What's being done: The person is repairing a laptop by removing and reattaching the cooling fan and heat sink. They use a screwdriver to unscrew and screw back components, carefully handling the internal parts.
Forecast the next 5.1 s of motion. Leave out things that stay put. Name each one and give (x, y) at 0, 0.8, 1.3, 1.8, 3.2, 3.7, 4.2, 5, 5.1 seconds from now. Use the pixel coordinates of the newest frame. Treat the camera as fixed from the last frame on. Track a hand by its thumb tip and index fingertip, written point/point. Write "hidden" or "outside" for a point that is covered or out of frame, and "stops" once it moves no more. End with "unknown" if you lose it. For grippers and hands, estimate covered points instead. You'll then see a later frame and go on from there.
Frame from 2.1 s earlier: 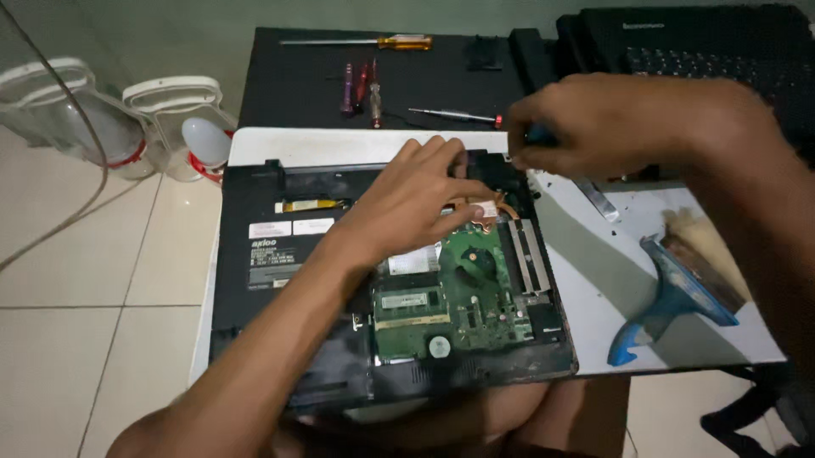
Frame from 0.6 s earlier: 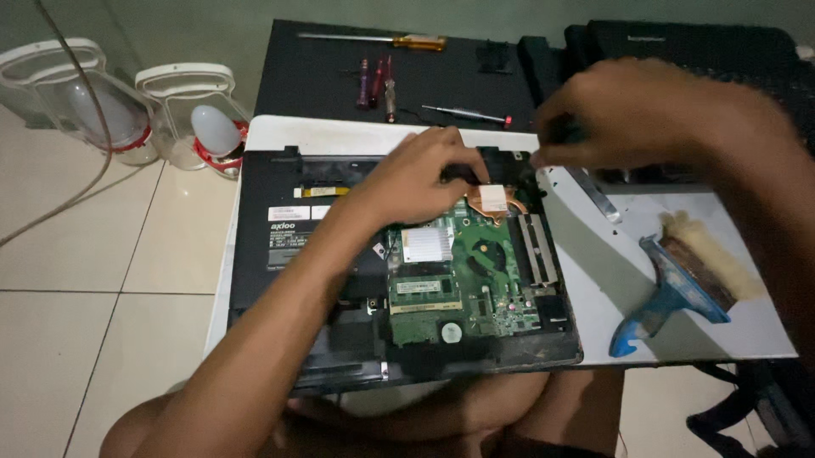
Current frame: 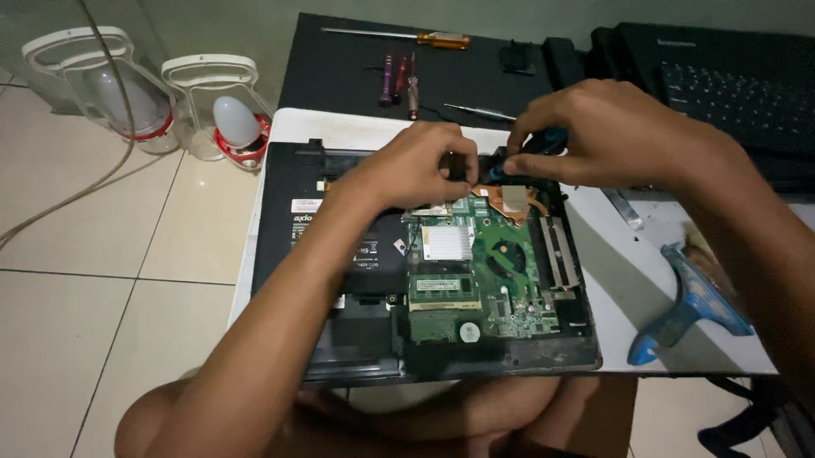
blue and black screwdriver: (525, 153) (494, 153) (494, 144) (498, 138) (503, 141) (494, 143) stops
left hand: (463, 190)/(472, 187) (460, 194)/(467, 174) (454, 179)/(465, 181) (468, 192)/(479, 168) (467, 189)/(468, 178) (468, 192)/(468, 174) (468, 188)/(481, 165) (467, 186)/(480, 171) (466, 185)/(472, 175)
right hand: (510, 173)/(513, 158) (462, 161)/(506, 152) (476, 181)/(494, 135) (496, 155)/(498, 145) (491, 166)/(501, 142) (476, 176)/(504, 167) (482, 169)/(497, 155) (495, 172)/(497, 165) (492, 170)/(501, 164)

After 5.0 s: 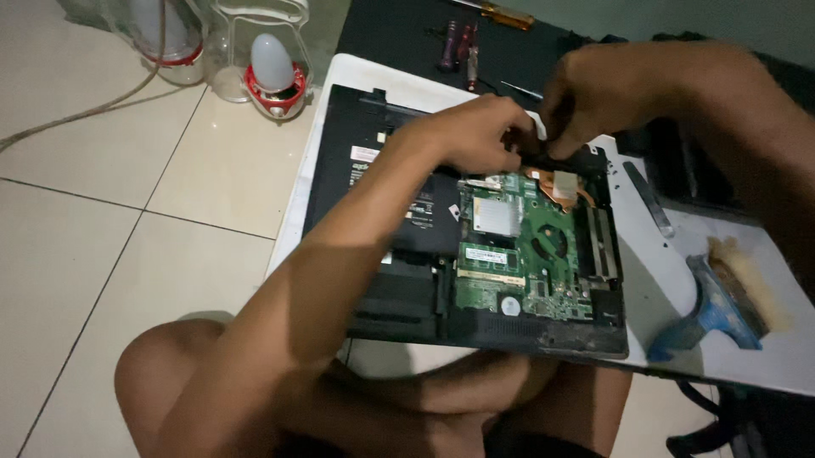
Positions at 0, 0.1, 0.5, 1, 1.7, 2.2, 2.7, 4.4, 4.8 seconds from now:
blue and black screwdriver: (558, 125) (560, 122) (553, 118) (651, 160) (647, 200) (643, 196) (642, 194) (626, 174) (627, 171)
left hand: (522, 166)/(535, 154) (521, 165)/(526, 157) (516, 162)/(530, 147) (543, 183)/(541, 181) (545, 191)/(544, 184) (545, 194)/(543, 182) (541, 196)/(542, 184) (563, 216)/(568, 210) (555, 205)/(562, 203)
right hand: (555, 156)/(556, 150) (553, 153)/(560, 150) (543, 151)/(578, 152) (621, 173)/(637, 179) (629, 216)/(627, 198) (626, 210)/(621, 189) (626, 210)/(623, 190) (623, 196)/(611, 178) (604, 189)/(608, 163)

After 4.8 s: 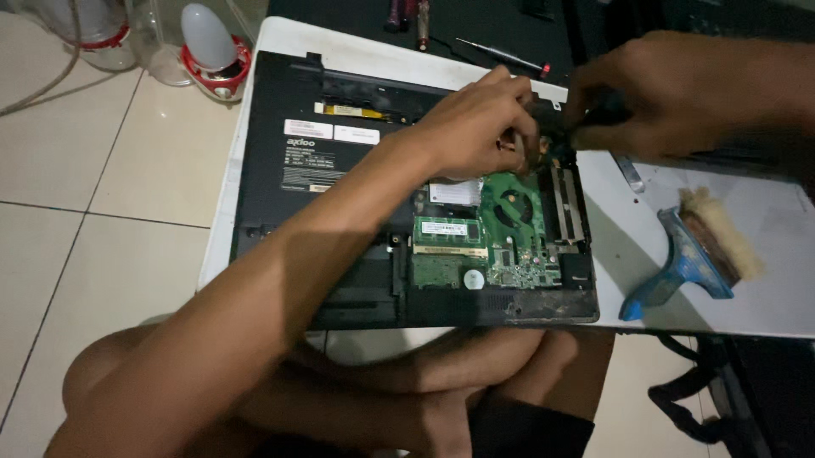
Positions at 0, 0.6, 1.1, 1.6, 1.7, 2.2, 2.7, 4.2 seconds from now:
blue and black screwdriver: (588, 121) (583, 117) (584, 119) (580, 127) (583, 120) (637, 118) (615, 122) (596, 81)
left hand: (518, 164)/(525, 162) (531, 175)/(531, 177) (535, 181)/(535, 173) (528, 174)/(541, 165) (529, 172)/(535, 167) (529, 176)/(525, 133) (535, 170)/(516, 139) (532, 171)/(518, 140)
right hand: (566, 142)/(570, 114) (575, 144)/(578, 128) (562, 136)/(606, 144) (555, 151)/(601, 148) (555, 146)/(606, 161) (620, 140)/(624, 128) (592, 138)/(596, 120) (557, 79)/(593, 77)

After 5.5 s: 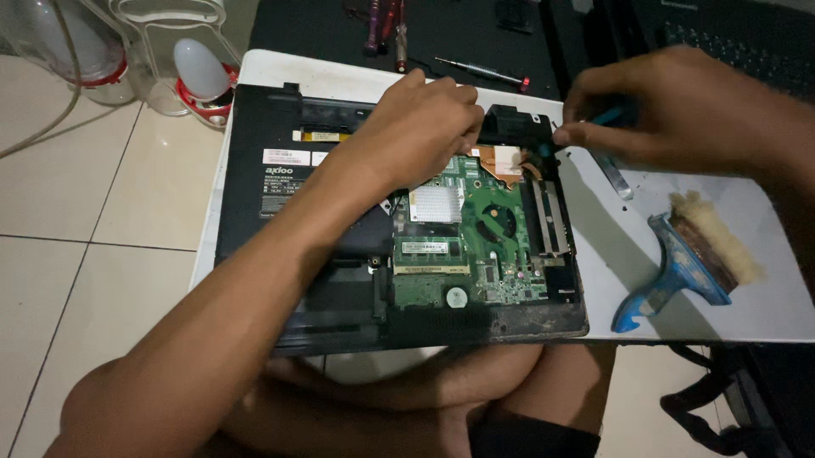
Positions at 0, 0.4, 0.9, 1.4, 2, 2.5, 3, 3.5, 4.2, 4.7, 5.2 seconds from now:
blue and black screwdriver: (583, 130) (574, 138) (567, 145) (559, 138) (561, 142) (571, 137) (573, 132) (570, 131) (565, 137) (553, 132) (543, 104)
left hand: (458, 138)/(462, 151) (468, 141)/(467, 142) (465, 137)/(464, 147) (463, 134)/(460, 151) (467, 140)/(464, 148) (480, 145)/(471, 141) (492, 167)/(490, 162) (502, 192)/(505, 191) (501, 179)/(509, 185) (497, 172)/(511, 187) (467, 118)/(463, 121)
right hand: (565, 147)/(566, 128) (562, 158)/(561, 139) (553, 166)/(554, 149) (548, 164)/(544, 152) (552, 174)/(546, 155) (561, 158)/(566, 149) (552, 150)/(569, 141) (550, 152)/(566, 133) (551, 168)/(558, 138) (539, 154)/(555, 150) (524, 128)/(527, 115)

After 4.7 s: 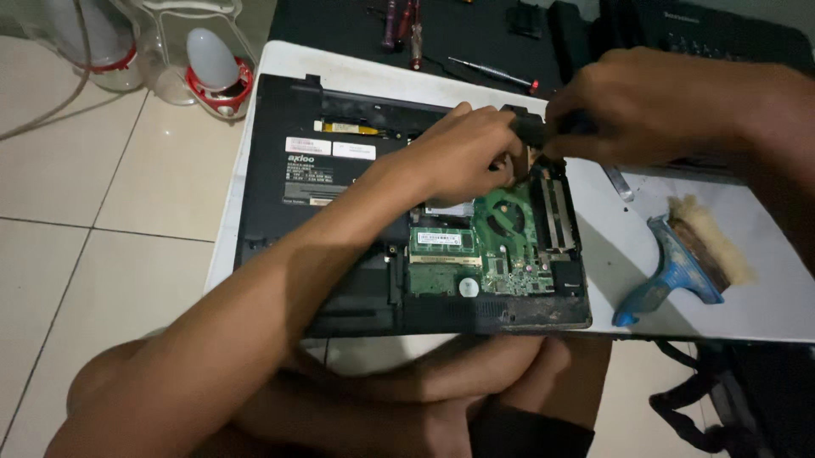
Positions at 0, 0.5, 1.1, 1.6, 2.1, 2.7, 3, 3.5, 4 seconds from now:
blue and black screwdriver: (564, 132) (555, 104) (535, 98) (524, 92) (519, 83) (515, 79) (521, 85) (506, 86) (517, 95)
left hand: (507, 169)/(519, 185) (481, 116)/(476, 119) (457, 136)/(469, 134) (459, 132)/(469, 136) (495, 137)/(475, 127) (485, 138)/(467, 123) (480, 132)/(484, 125) (467, 133)/(458, 130) (466, 137)/(464, 133)
right hand: (550, 153)/(565, 149) (537, 127)/(538, 115) (523, 110)/(524, 96) (521, 104)/(509, 92) (511, 99)/(513, 78) (488, 77)/(536, 80) (509, 104)/(530, 80) (490, 99)/(542, 102) (505, 122)/(515, 90)

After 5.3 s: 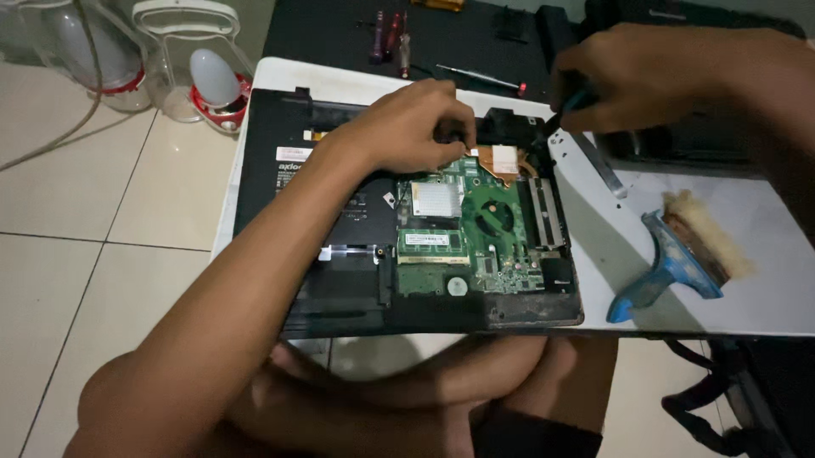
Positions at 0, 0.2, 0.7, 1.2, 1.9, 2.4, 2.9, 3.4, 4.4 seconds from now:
blue and black screwdriver: (568, 109) (567, 102) (561, 106) (562, 111) (557, 107) (567, 114) (569, 138) (549, 150) (517, 105)
left hand: (461, 150)/(471, 150) (461, 149)/(472, 149) (460, 149)/(471, 149) (457, 149)/(470, 149) (457, 143)/(467, 149) (459, 150)/(474, 155) (467, 156)/(490, 153) (468, 158)/(486, 155) (450, 130)/(461, 140)
right hand: (565, 129)/(562, 107) (542, 108)/(570, 105) (537, 142)/(565, 124) (559, 132)/(561, 116) (538, 136)/(555, 110) (548, 140)/(559, 121) (546, 166)/(551, 154) (547, 176)/(538, 153) (508, 123)/(503, 110)

